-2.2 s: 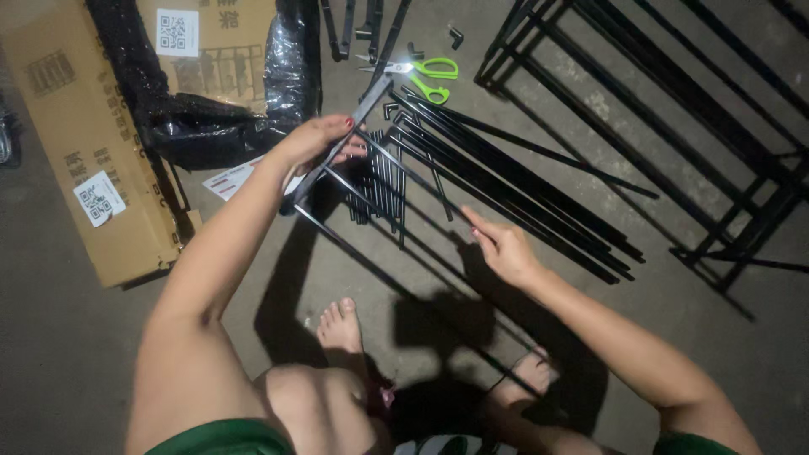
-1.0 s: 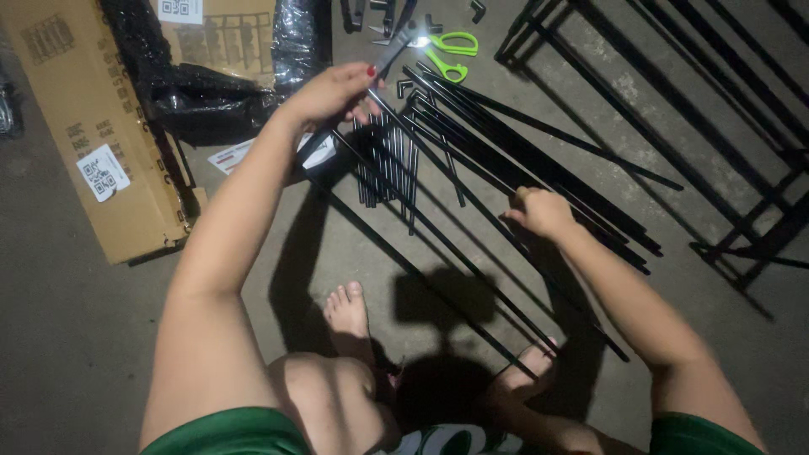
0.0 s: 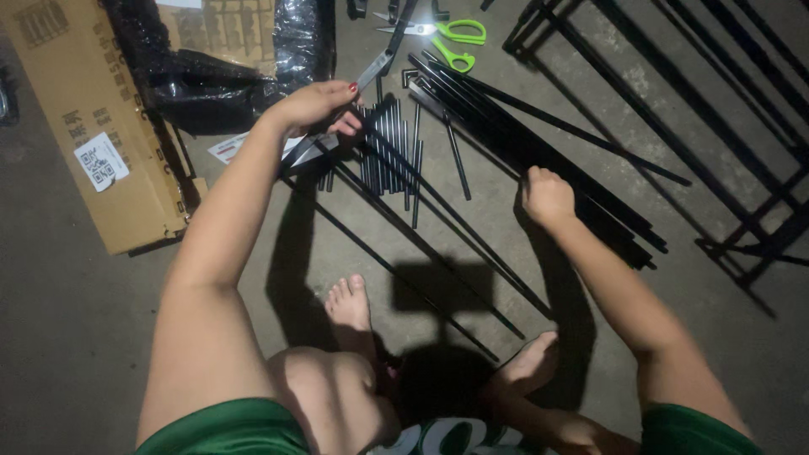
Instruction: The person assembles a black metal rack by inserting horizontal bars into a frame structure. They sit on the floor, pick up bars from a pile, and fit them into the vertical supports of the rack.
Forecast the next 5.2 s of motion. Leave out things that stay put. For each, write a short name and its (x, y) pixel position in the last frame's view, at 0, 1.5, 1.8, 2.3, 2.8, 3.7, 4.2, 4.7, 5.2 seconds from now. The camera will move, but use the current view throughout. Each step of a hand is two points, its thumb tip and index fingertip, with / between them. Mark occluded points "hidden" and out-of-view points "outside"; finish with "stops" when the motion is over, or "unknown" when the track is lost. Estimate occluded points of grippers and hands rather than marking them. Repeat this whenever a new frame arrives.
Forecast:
black shelf panel (side bracket with rods): (404, 221) (412, 214) (413, 211) (414, 218) (426, 221) (439, 260) (446, 273) (455, 277) (455, 277)
long black metal rod: (525, 177) (493, 174) (488, 174) (500, 180) (501, 178) (502, 210) (490, 225) (479, 224) (479, 224)
short black metal tube: (458, 161) (458, 161) (458, 161) (458, 161) (458, 161) (458, 161) (458, 161) (458, 161) (441, 158)
pair of short black metal tubes: (325, 177) (325, 177) (325, 177) (325, 177) (325, 177) (325, 177) (325, 177) (317, 123) (307, 137)
left hand: (352, 89)/(358, 103) (351, 78)/(361, 74) (345, 74)/(360, 85) (350, 80)/(364, 93) (347, 70)/(363, 119) (341, 109)/(361, 157) (347, 160)/(363, 188) (329, 163)/(321, 176) (309, 156)/(304, 159)
right hand: (527, 184)/(535, 181) (498, 186)/(504, 183) (499, 189)/(503, 185) (509, 194)/(515, 187) (514, 190)/(517, 190) (505, 215)/(505, 213) (488, 226)/(490, 227) (446, 181)/(465, 172) (461, 177)/(466, 179)

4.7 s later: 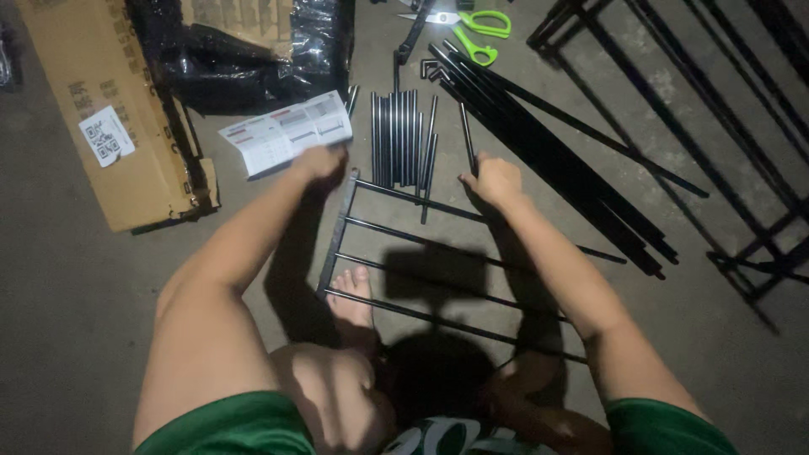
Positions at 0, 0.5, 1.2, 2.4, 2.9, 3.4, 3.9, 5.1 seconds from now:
black plastic side bracket: (415, 28) (415, 28) (415, 28) (426, 104) (360, 77) (357, 82) (347, 80) (341, 62)
short black metal tube: (468, 136) (471, 156) (469, 147) (438, 142) (437, 142) (436, 148) (434, 143) (434, 130)
pair of short black metal tubes: (348, 114) (341, 126) (409, 104) (375, 119) stops
left hand: (344, 151)/(333, 164) (324, 142)/(318, 145) (412, 84)/(394, 83) (429, 73)/(433, 64) (350, 37)/(349, 32) (349, 48)/(348, 42) (346, 49)/(347, 45) (334, 64)/(332, 64)
right hand: (463, 177)/(482, 169) (478, 174)/(482, 176) (473, 193)/(474, 194) (439, 163)/(435, 156) (434, 170)/(450, 164) (445, 163)/(458, 165) (440, 139)/(444, 125) (482, 180)/(483, 169)

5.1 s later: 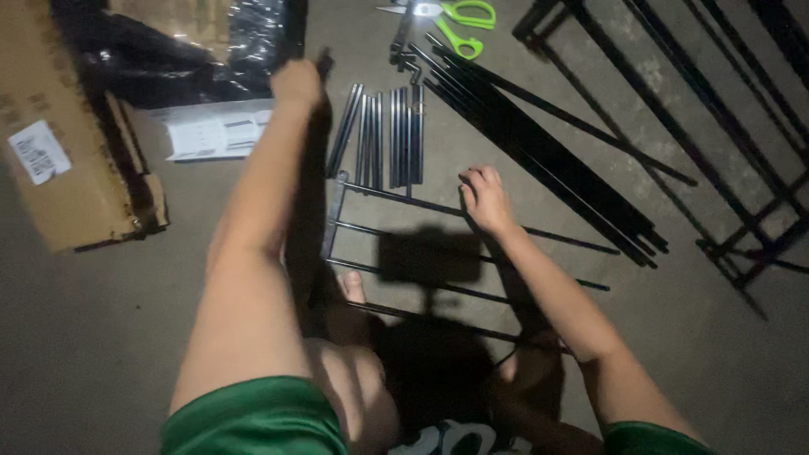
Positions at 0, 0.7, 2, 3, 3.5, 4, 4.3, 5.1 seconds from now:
black shelf panel (side bracket with rods): (455, 269) (455, 269) (455, 269) (452, 219) (452, 217) (418, 203) (321, 167) (361, 197)
long black metal rod: (480, 217) (480, 217) (480, 217) (492, 175) (509, 176) (456, 150) (323, 98) (349, 139)
black plastic side bracket: (404, 28) (404, 28) (404, 28) (404, 28) (404, 28) (404, 28) (404, 28) (457, 34)
left hand: (309, 78)/(307, 79) (340, 118)/(340, 102) (277, 79)/(275, 83) (344, 143)/(342, 156) (346, 119)/(350, 123) (284, 107)/(292, 118) (154, 110)/(171, 126) (225, 141)/(207, 127)
right hand: (463, 186)/(464, 175) (449, 188)/(448, 178) (449, 195)/(447, 184) (466, 174)/(467, 168) (538, 186)/(550, 174) (547, 165)/(551, 163) (440, 102)/(447, 88) (480, 47)/(476, 26)

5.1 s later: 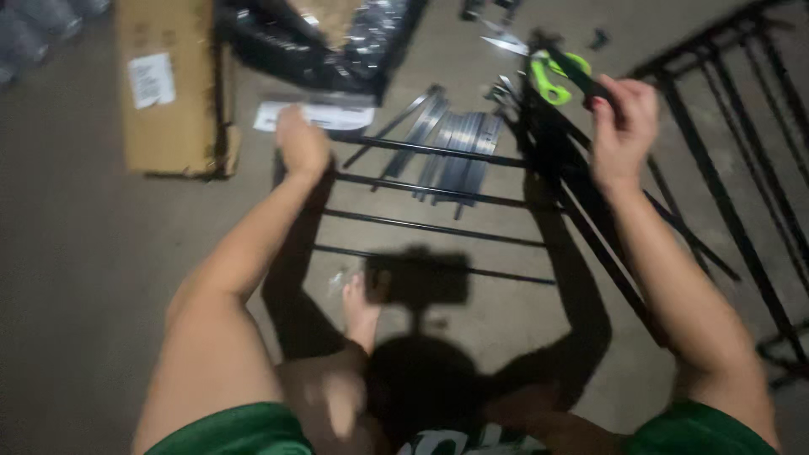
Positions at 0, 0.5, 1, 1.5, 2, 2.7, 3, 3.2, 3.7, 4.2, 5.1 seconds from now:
black shelf panel (side bracket with rods): (423, 209) (407, 236) (409, 226) (436, 233) (448, 241) (437, 261) (425, 249) (436, 255) (446, 258) (449, 256) (440, 252)
long black metal rod: (430, 152) (416, 176) (418, 165) (453, 181) (470, 191) (452, 216) (438, 201) (458, 213) (466, 210) (471, 207) (461, 206)
black plastic side bracket: (592, 86) (597, 242) (604, 262) (602, 267) (605, 275) (594, 280) (602, 283) (602, 283) (612, 280) (615, 282) (603, 286)
left hand: (313, 122)/(302, 105) (558, 167)/(559, 156) (541, 195)/(542, 173) (570, 209)/(574, 197) (593, 221)/(589, 214) (575, 221)/(565, 217) (580, 231)/(571, 228) (595, 236)/(586, 231) (592, 235)/(584, 229) stops
right hand: (596, 103)/(601, 83) (653, 311)/(646, 285) (612, 254)/(605, 243) (616, 252)/(599, 248) (612, 261)/(597, 270) (593, 252)/(589, 258) (612, 268)/(596, 263) (616, 269)/(603, 270) (621, 259)/(607, 265) (619, 257)/(609, 249) (606, 255)/(605, 263)

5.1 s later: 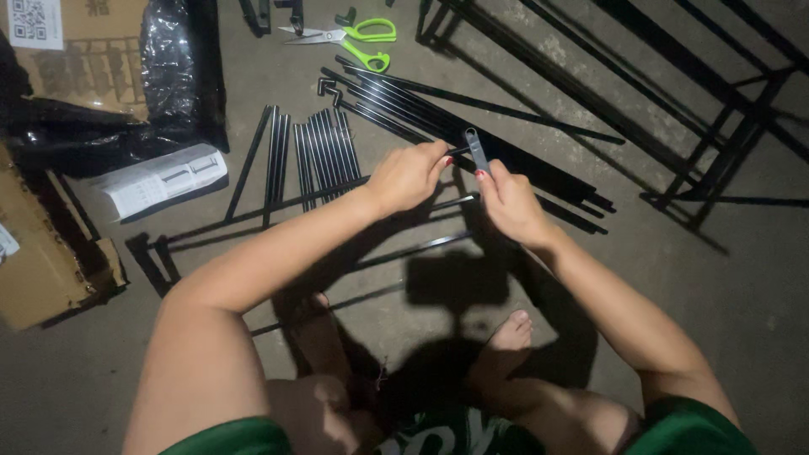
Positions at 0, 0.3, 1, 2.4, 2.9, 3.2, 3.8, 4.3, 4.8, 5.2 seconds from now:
black shelf panel (side bracket with rods): (326, 246) (320, 252) (311, 255) (328, 239) (312, 234) (359, 167) (521, 42) (534, 37) (494, 87) (495, 86)
long black metal rod: (316, 196) (305, 208) (303, 204) (316, 182) (289, 150) (326, 130) (399, 49) (391, 41) (383, 126) (365, 140)
black plastic side bracket: (496, 202) (495, 225) (497, 200) (496, 179) (517, 156) (551, 35) outside outside outside outside
left hand: (450, 158)/(443, 156) (448, 169)/(436, 169) (471, 192)/(476, 179) (477, 116)/(468, 122) (482, 69)/(477, 72) outside outside outside outside outside
right hand: (481, 173)/(487, 181) (472, 183)/(478, 186) (481, 177)/(473, 163) (483, 149)/(485, 140) (492, 112)/(489, 121) (523, 56)/(536, 17) outside outside outside outside

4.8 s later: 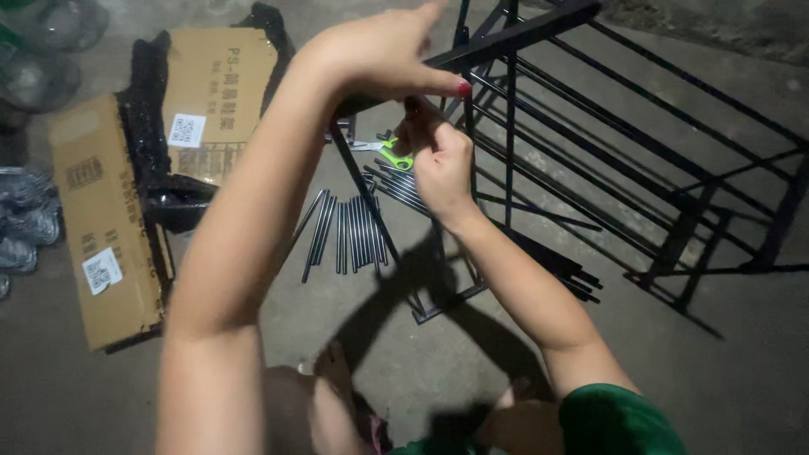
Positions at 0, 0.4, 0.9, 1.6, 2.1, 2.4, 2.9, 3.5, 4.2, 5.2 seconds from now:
black shelf panel (side bracket with rods): (449, 196) (448, 195) (445, 198) (449, 186) (448, 185) (447, 186) (456, 191) (451, 203) (437, 214) (431, 206)
long black metal rod: (375, 215) (361, 222) (362, 224) (364, 218) (364, 210) (363, 211) (370, 216) (374, 220) (371, 233) (363, 235)
black plastic side bracket: (468, 57) (442, 64) (445, 56) (449, 54) (432, 51) (429, 48) (432, 51) (419, 49) (415, 74) (407, 68)
left hand: (465, 86)/(441, 6) (436, 97)/(459, 47) (435, 82)/(460, 30) (449, 72)/(470, 23) (412, 79)/(401, 56) (411, 70)/(407, 44) (414, 77)/(406, 39) (411, 58)/(412, 53) (403, 90)/(406, 77) (415, 70)/(424, 64)
right hand: (414, 125)/(404, 105) (486, 103)/(498, 89) (462, 91)/(467, 69) (458, 90)/(457, 71) (472, 92)/(485, 71) (412, 116)/(412, 93) (419, 113)/(416, 103) (406, 120)/(404, 111) (400, 126)/(400, 117) (429, 107)/(431, 93)

